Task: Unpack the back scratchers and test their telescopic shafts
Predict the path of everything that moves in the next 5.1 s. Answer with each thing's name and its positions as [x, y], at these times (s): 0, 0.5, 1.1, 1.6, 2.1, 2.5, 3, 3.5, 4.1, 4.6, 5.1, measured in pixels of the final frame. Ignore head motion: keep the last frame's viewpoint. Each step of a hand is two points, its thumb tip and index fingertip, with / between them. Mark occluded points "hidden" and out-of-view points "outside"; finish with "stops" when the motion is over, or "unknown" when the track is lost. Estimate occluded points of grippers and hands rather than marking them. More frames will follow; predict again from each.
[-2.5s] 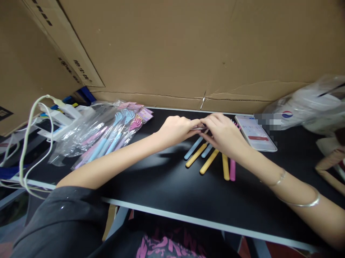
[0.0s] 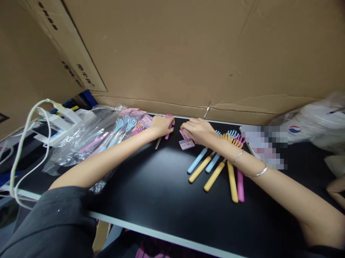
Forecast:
blue back scratcher (claw and metal shaft): [217, 140] [220, 139] [225, 138] [244, 127] [170, 139] [171, 131] stops
blue scratcher handle: [197, 161] [197, 161] [187, 144] [119, 144] [160, 123] [178, 129] [173, 135] stops
pile of small pink label cards: [187, 140] [187, 140] [187, 140] [187, 140] [187, 140] [187, 140] [187, 140] [203, 142] [198, 152] [182, 158] [175, 173]
left hand: [174, 128]/[172, 123] [170, 129]/[168, 118] [184, 150]/[176, 143] [123, 146]/[123, 147] [164, 125]/[161, 123] [183, 128]/[182, 119] [179, 127]/[179, 122] [200, 144]/[206, 132] [191, 170]/[201, 156] [179, 156]/[179, 137] [173, 179]/[173, 151]
right hand: [185, 129]/[184, 130] [208, 145]/[204, 148] [195, 143]/[197, 142] [239, 130]/[233, 131] [173, 132]/[168, 133] [188, 129]/[185, 125] [190, 140]/[189, 135] [219, 127]/[214, 122] [224, 144]/[216, 143] [189, 156]/[186, 139] [174, 175]/[164, 155]

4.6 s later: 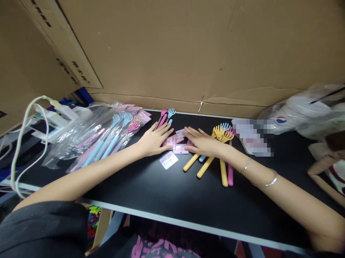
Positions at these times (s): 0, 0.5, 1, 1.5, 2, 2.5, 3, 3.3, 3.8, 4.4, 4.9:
yellow back scratcher (claw and metal shaft): [219, 137] [219, 137] [219, 137] [218, 139] [220, 131] [236, 122] [177, 131] [169, 131] [172, 125] [174, 114] [174, 114]
yellow scratcher handle: [224, 173] [224, 173] [224, 173] [223, 171] [193, 140] [137, 135] [159, 124] [174, 119] [183, 128] [172, 128] [173, 125]
yellow back scratcher (claw and metal shaft): [214, 135] [214, 135] [214, 135] [214, 135] [214, 135] [214, 135] [214, 135] [214, 135] [214, 135] [214, 135] [207, 125]
yellow scratcher handle: [191, 162] [191, 162] [191, 162] [191, 162] [191, 162] [191, 162] [191, 162] [191, 162] [191, 162] [191, 162] [179, 147]
pile of small pink label cards: [175, 146] [168, 158] [166, 159] [161, 171] [153, 163] stops
left hand: [175, 147]/[175, 129] [169, 167]/[168, 143] [178, 174]/[184, 154] [165, 177]/[173, 155] [193, 148]/[193, 139] [137, 141]/[135, 141] [161, 127]/[159, 129] [176, 124]/[175, 113] [173, 132]/[180, 119] [175, 134]/[176, 128] [187, 143]/[188, 137]
right hand: [184, 147]/[181, 132] [169, 163]/[160, 146] [215, 127]/[208, 125] [219, 152]/[216, 153] [201, 138]/[202, 138] [240, 126]/[240, 129] [177, 129]/[176, 130] [178, 120]/[176, 114] [177, 122]/[182, 118] [200, 140]/[196, 139] [194, 136]/[194, 135]

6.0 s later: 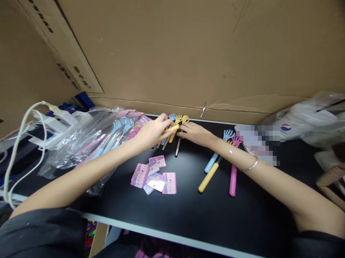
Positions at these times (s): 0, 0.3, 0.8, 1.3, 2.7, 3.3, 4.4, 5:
yellow back scratcher (claw and metal shaft): [181, 135] [176, 141] [179, 133] [182, 123] stops
yellow scratcher handle: [171, 130] [188, 124] [185, 137] [181, 137] stops
blue back scratcher (claw and metal shaft): [226, 138] [226, 138] [226, 138] [226, 138] [229, 146] [249, 132] [188, 138] [188, 129]
blue scratcher handle: [211, 162] [211, 162] [211, 162] [211, 162] [200, 154] [133, 163] [193, 136] [188, 140]
left hand: [175, 130]/[173, 128] [188, 126]/[187, 119] [178, 146]/[183, 136] [179, 141]/[183, 137] [199, 160]/[191, 154] [133, 166]/[134, 164] [196, 140]/[190, 137] [185, 143]/[190, 132]
right hand: [182, 135]/[177, 135] [185, 127]/[184, 124] [185, 126]/[187, 126] [198, 131]/[194, 130] [205, 156]/[207, 153] [241, 136]/[239, 134] [196, 132]/[196, 132] [189, 129]/[191, 126]

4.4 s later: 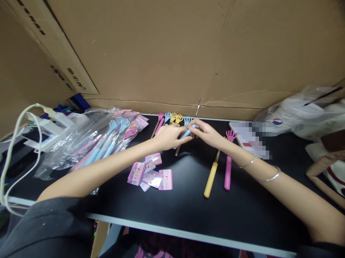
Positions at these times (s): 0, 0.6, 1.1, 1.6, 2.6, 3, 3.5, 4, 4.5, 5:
blue back scratcher (claw and metal shaft): [183, 135] [182, 127] [181, 123] stops
blue scratcher handle: [187, 133] [184, 137] stops
yellow back scratcher (claw and metal shaft): [218, 156] [218, 156] [218, 156] [219, 150] [241, 170] [234, 142] [187, 140] [189, 138] [187, 133] [189, 125]
yellow scratcher handle: [211, 180] [211, 180] [211, 180] [211, 180] [190, 173] [133, 142] [172, 133] [203, 137] [188, 140] [189, 140]
left hand: [190, 137]/[185, 134] [181, 140]/[185, 130] [183, 141]/[185, 133] [184, 143]/[186, 129] [184, 176]/[175, 170] [132, 146]/[128, 145] [174, 137]/[168, 140] [187, 155]/[191, 141] [189, 149]/[195, 134] [190, 150]/[193, 141]
right hand: [190, 128]/[190, 129] [185, 126]/[187, 124] [183, 124]/[183, 124] [225, 155]/[215, 149] [204, 169]/[195, 160] [225, 145]/[223, 143] [189, 140]/[184, 136] [206, 125]/[209, 126] [193, 125]/[193, 123] [228, 158]/[223, 160]

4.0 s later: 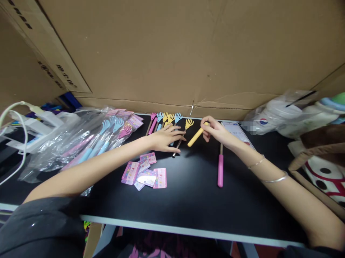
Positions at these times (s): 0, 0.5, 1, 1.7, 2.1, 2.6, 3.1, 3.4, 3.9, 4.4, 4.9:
yellow scratcher handle: [196, 135] [182, 138] [183, 139] [184, 135] stops
pink back scratcher (claw and metal shaft): [222, 145] [222, 145] [219, 139] [245, 166] [223, 145] [191, 137] [190, 137] [189, 134] stops
pink scratcher handle: [220, 171] [220, 171] [216, 170] [180, 173] [149, 141] [193, 137] [205, 140] [199, 147] [191, 135] [192, 137] [218, 142]
blue back scratcher with handle: hidden hidden hidden [106, 146] [106, 146] [106, 146] [106, 146] [106, 146] [106, 146] [106, 146] [108, 138]
clear plastic sleeve with pink header: hidden hidden hidden hidden hidden hidden hidden hidden hidden [110, 139] [117, 132]
left hand: [181, 153]/[185, 140] [183, 148]/[188, 133] [183, 149]/[186, 140] [169, 177]/[164, 173] [148, 145]/[146, 144] [195, 141]/[187, 144] [194, 152]/[192, 147] [193, 164]/[199, 148] [190, 156]/[193, 146] [111, 152]/[103, 146] [103, 135]/[101, 133]
right hand: [199, 124]/[201, 125] [186, 125]/[187, 123] [219, 155]/[215, 158] [226, 170]/[210, 165] [221, 146]/[213, 145] [194, 142]/[190, 135] [200, 128]/[205, 138] [192, 137]/[194, 136] [191, 129]/[190, 130] [194, 131]/[194, 134] [197, 126]/[197, 129]

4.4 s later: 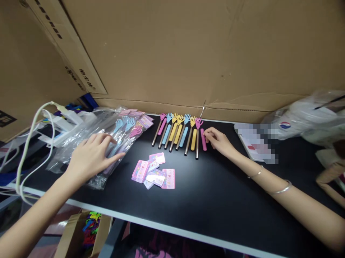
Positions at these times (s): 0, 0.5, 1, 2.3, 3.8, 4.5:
pink scratcher handle: [203, 140] [233, 146] stops
blue back scratcher with handle: [119, 143] [121, 136] [199, 138] [178, 147] [201, 137] [224, 150]
clear plastic sleeve with pink header: [123, 138] [129, 131] [210, 134] [255, 117] [239, 182] [263, 169]
left hand: [123, 150]/[116, 144] [117, 133]/[115, 132] [186, 142]/[185, 140] [157, 162]/[160, 161] [182, 142]/[192, 137] [218, 167]/[221, 156]
right hand: [205, 133]/[205, 136] [209, 128]/[209, 131] [228, 121]/[225, 124] [291, 102]/[273, 100] [242, 130]/[232, 136] [299, 127]/[281, 132]

